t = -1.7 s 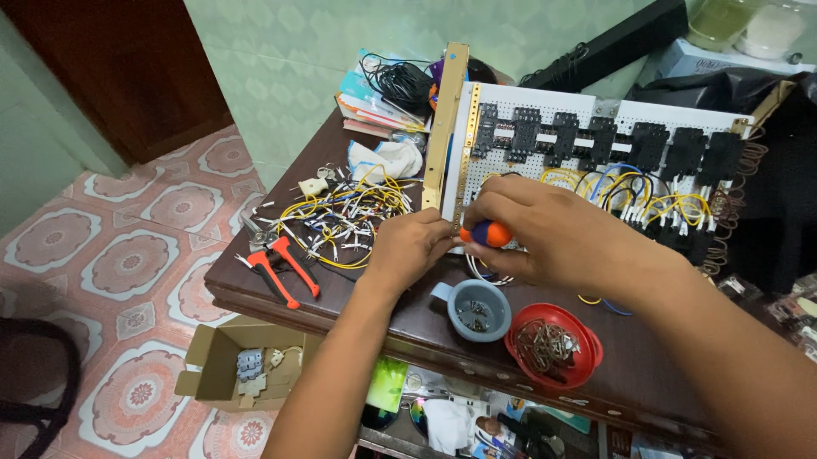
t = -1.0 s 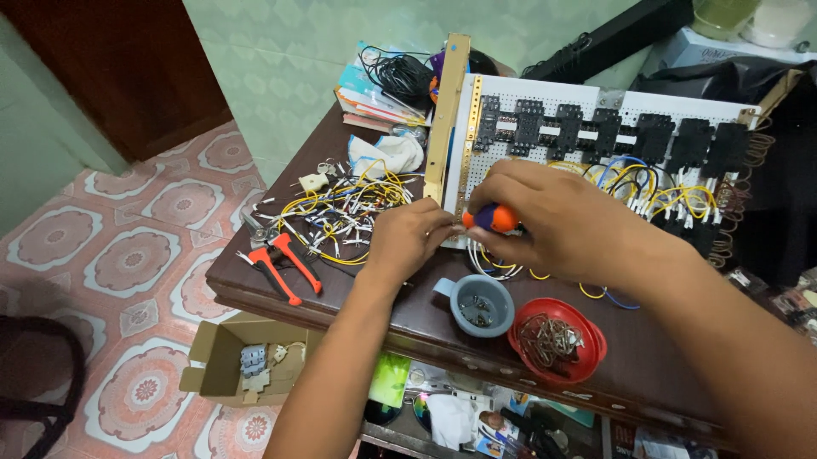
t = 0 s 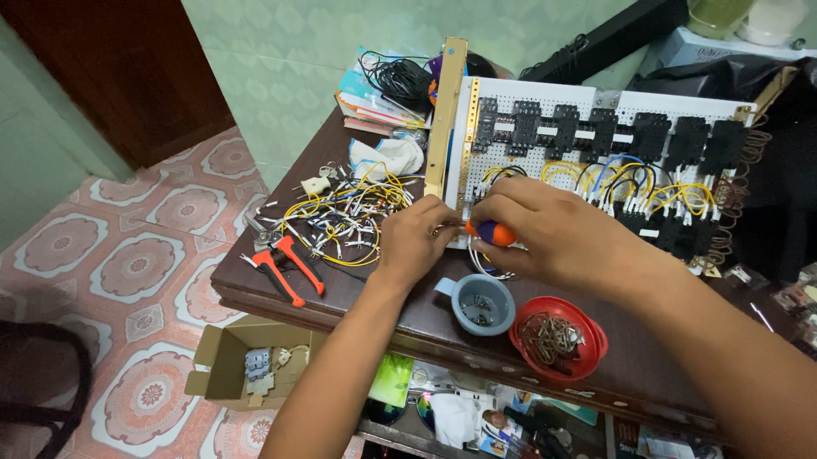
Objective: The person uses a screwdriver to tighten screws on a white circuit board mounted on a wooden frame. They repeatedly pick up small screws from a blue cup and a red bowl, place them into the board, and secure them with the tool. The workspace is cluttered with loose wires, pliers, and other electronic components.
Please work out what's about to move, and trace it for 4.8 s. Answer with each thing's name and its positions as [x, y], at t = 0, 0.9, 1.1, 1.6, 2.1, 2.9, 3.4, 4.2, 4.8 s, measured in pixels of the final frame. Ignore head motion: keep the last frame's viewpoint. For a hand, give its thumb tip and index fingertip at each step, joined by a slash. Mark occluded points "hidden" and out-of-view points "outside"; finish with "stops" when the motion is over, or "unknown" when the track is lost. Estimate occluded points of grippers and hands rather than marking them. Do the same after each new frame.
orange and blue screwdriver: [490, 232] [477, 246] [464, 228] [466, 226] [467, 229] [481, 213] [480, 216] [480, 222] [480, 225]
left hand: [457, 227]/[456, 221] [455, 229]/[458, 215] [465, 241]/[458, 219] [414, 192]/[429, 174] [409, 182]/[419, 170] [433, 199]/[431, 190] [440, 211]/[431, 197] stops
right hand: [475, 247]/[476, 220] [472, 251]/[473, 236] [480, 250]/[455, 230] [495, 253]/[462, 237] [506, 255]/[467, 245] [487, 251]/[482, 236] [487, 250]/[477, 235] [496, 255]/[480, 242] [467, 262]/[483, 241]

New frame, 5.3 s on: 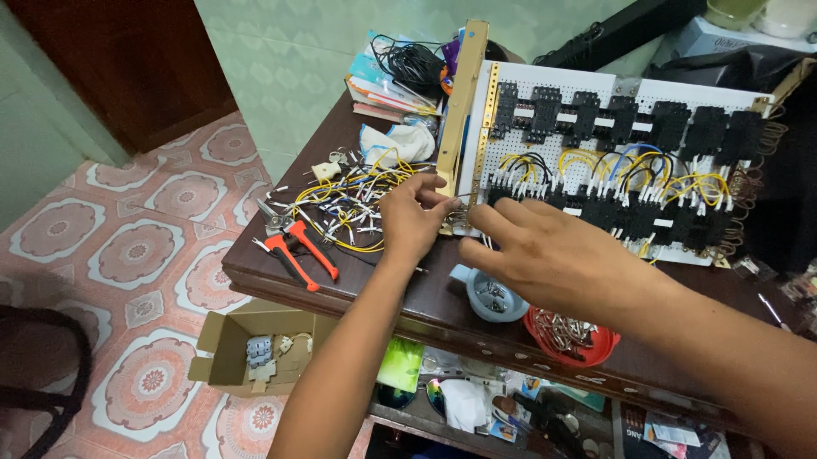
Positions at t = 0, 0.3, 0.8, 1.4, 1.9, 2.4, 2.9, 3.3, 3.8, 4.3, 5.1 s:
orange and blue screwdriver: [492, 226] [490, 233] [496, 222] [491, 222] [484, 222] [488, 221] [492, 221] [495, 220] [488, 235] [513, 214] [513, 217]
left hand: [457, 202]/[444, 186] [458, 203]/[445, 185] [459, 200]/[444, 186] [459, 200]/[445, 187] [464, 201]/[453, 184] [466, 201]/[459, 180] [463, 210]/[457, 200] [440, 202]/[434, 188] [443, 199]/[445, 185] [445, 198]/[448, 185] [451, 200]/[449, 194]
right hand: [506, 255]/[486, 255] [499, 262]/[492, 251] [492, 253]/[498, 234] [514, 254]/[490, 236] [514, 253]/[495, 248] [483, 255]/[493, 224] [518, 252]/[516, 242] [489, 258]/[508, 234] [497, 257]/[484, 249] [499, 239]/[514, 229] [498, 237]/[513, 231]

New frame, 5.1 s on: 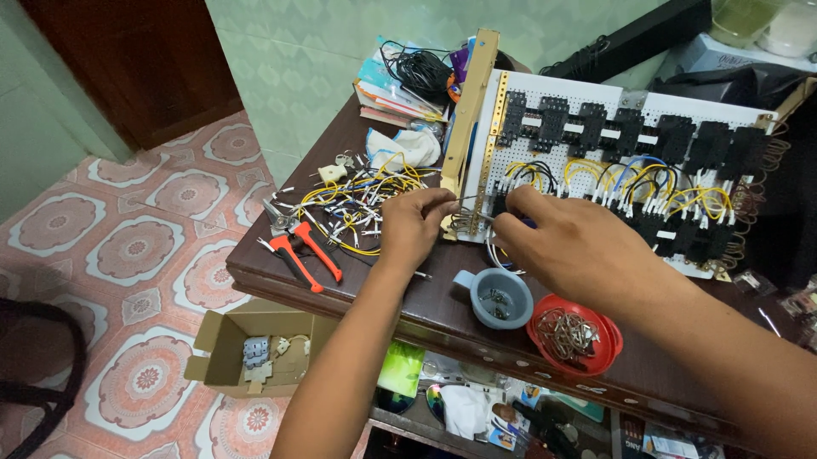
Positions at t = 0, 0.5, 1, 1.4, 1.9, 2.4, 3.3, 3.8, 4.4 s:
orange and blue screwdriver: [520, 223] [519, 223] [516, 223] [516, 223] [499, 235] [504, 234] [499, 222] [500, 220] hidden
right hand: [505, 243]/[520, 237] [502, 246]/[517, 237] [499, 244]/[514, 237] [502, 241]/[510, 234] [514, 263]/[494, 245] [524, 263]/[500, 252] [513, 253]/[488, 230] [520, 252]/[496, 239] [477, 255]/[494, 223]

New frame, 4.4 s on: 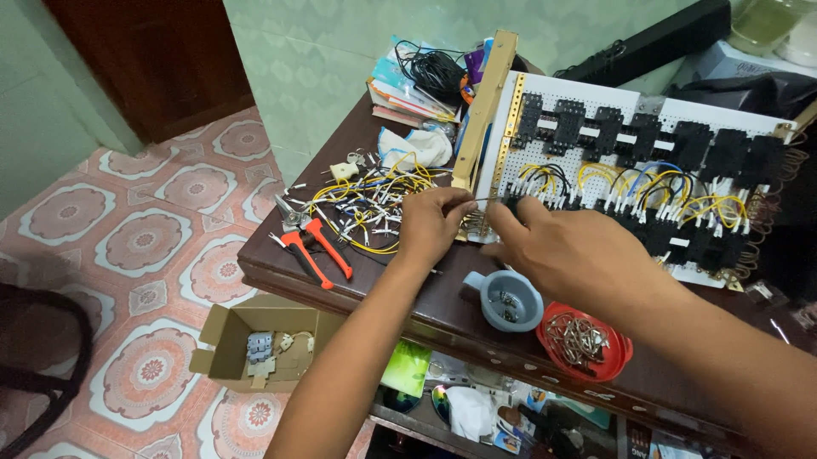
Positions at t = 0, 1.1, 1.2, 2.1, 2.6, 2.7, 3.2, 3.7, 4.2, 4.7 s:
orange and blue screwdriver: hidden [513, 216] hidden hidden hidden hidden [496, 231] [504, 226] [597, 206] [692, 185]
left hand: [474, 205]/[472, 198] [473, 205]/[473, 199] [474, 204]/[473, 198] [474, 204]/[473, 198] [474, 203]/[473, 197] [475, 203]/[474, 198] [480, 207]/[474, 180] [477, 208]/[473, 183] [476, 208]/[474, 189] [482, 204]/[487, 194]
right hand: [489, 257]/[507, 225] [505, 249]/[506, 230] [519, 250]/[506, 231] [490, 253]/[509, 229] [521, 243]/[514, 240] [515, 248]/[512, 246] [507, 259]/[505, 254] [510, 248]/[503, 241] [514, 252]/[509, 244] [695, 185]/[715, 174]

